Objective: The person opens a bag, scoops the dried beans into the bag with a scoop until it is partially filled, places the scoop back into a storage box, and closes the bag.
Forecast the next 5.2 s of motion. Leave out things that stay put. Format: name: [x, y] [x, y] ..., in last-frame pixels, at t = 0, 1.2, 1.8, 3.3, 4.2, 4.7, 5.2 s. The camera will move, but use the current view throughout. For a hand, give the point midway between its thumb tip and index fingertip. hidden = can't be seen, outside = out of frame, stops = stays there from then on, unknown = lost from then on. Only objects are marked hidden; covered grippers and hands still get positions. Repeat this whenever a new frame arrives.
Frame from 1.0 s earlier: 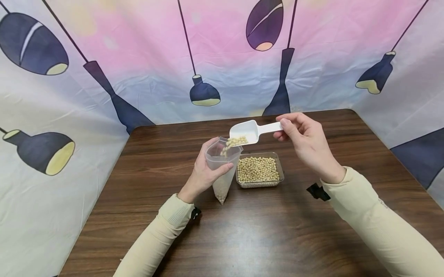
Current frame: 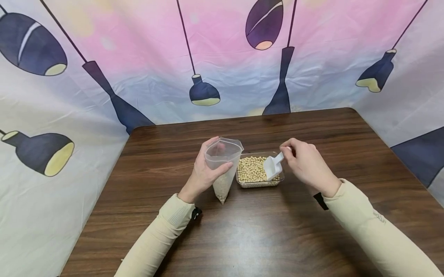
white plastic scoop: [275, 165] [270, 167] [270, 158] [256, 134] [255, 134] [261, 133] [278, 159]
right hand: [277, 149] [284, 161] [289, 155] [279, 126] [278, 126] [284, 125] [280, 148]

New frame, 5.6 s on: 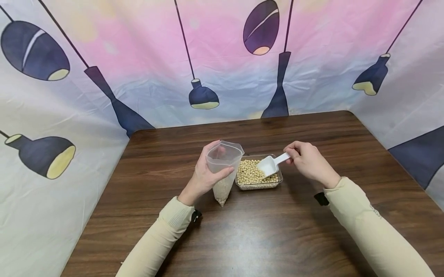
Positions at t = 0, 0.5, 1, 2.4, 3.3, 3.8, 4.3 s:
white plastic scoop: [272, 164] [269, 167] [268, 167] [258, 140] [256, 138] [255, 139] [253, 141]
right hand: [281, 151] [281, 159] [280, 160] [280, 133] [279, 130] [277, 130] [275, 133]

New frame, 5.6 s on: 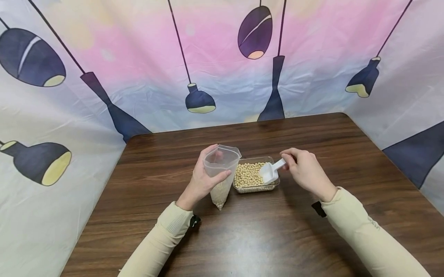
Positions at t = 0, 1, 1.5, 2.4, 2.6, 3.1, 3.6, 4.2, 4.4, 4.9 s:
white plastic scoop: [272, 171] [265, 174] [263, 171] [269, 147] [264, 144] [250, 144] stops
right hand: [276, 156] [277, 165] [278, 165] [287, 147] [284, 145] [271, 140] [268, 138] [269, 138] [268, 138] [266, 143]

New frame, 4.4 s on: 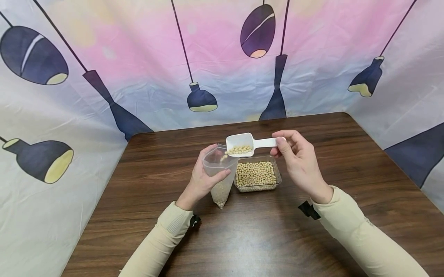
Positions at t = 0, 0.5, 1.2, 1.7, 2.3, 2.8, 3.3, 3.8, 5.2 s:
white plastic scoop: [249, 144] [251, 145] [276, 165] [271, 170] [265, 173] [265, 170] [269, 159] [264, 143] [250, 139]
right hand: [271, 137] [268, 142] [279, 149] [281, 162] [274, 167] [278, 166] [285, 157] [284, 141] [271, 131]

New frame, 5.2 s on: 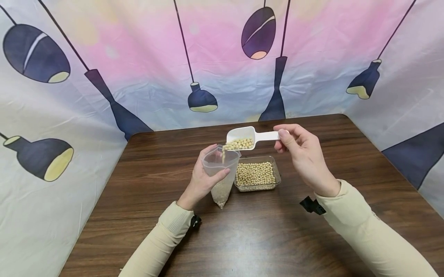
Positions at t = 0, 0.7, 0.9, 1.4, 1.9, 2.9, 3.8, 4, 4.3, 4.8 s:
white plastic scoop: [250, 138] [247, 142] [249, 142] [269, 166] [270, 169] [264, 172] [271, 142] [266, 141] [258, 138] [253, 136]
right hand: [272, 130] [265, 137] [266, 137] [263, 152] [272, 152] [277, 165] [291, 141] [287, 137] [280, 130] [276, 124]

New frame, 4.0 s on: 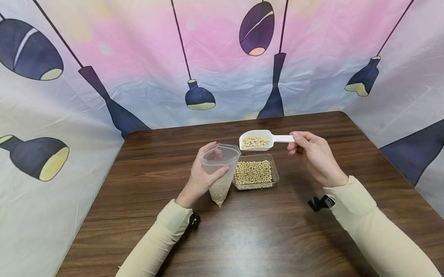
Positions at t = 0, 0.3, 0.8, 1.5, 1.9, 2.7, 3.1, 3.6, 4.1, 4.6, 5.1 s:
white plastic scoop: [264, 139] [256, 136] [251, 134] [250, 132] [253, 134] [269, 160] [265, 166] [259, 169] [258, 164] [265, 142] [254, 135]
right hand: [286, 135] [278, 128] [274, 122] [273, 119] [271, 125] [272, 148] [276, 155] [272, 163] [275, 161] [283, 142] [277, 128]

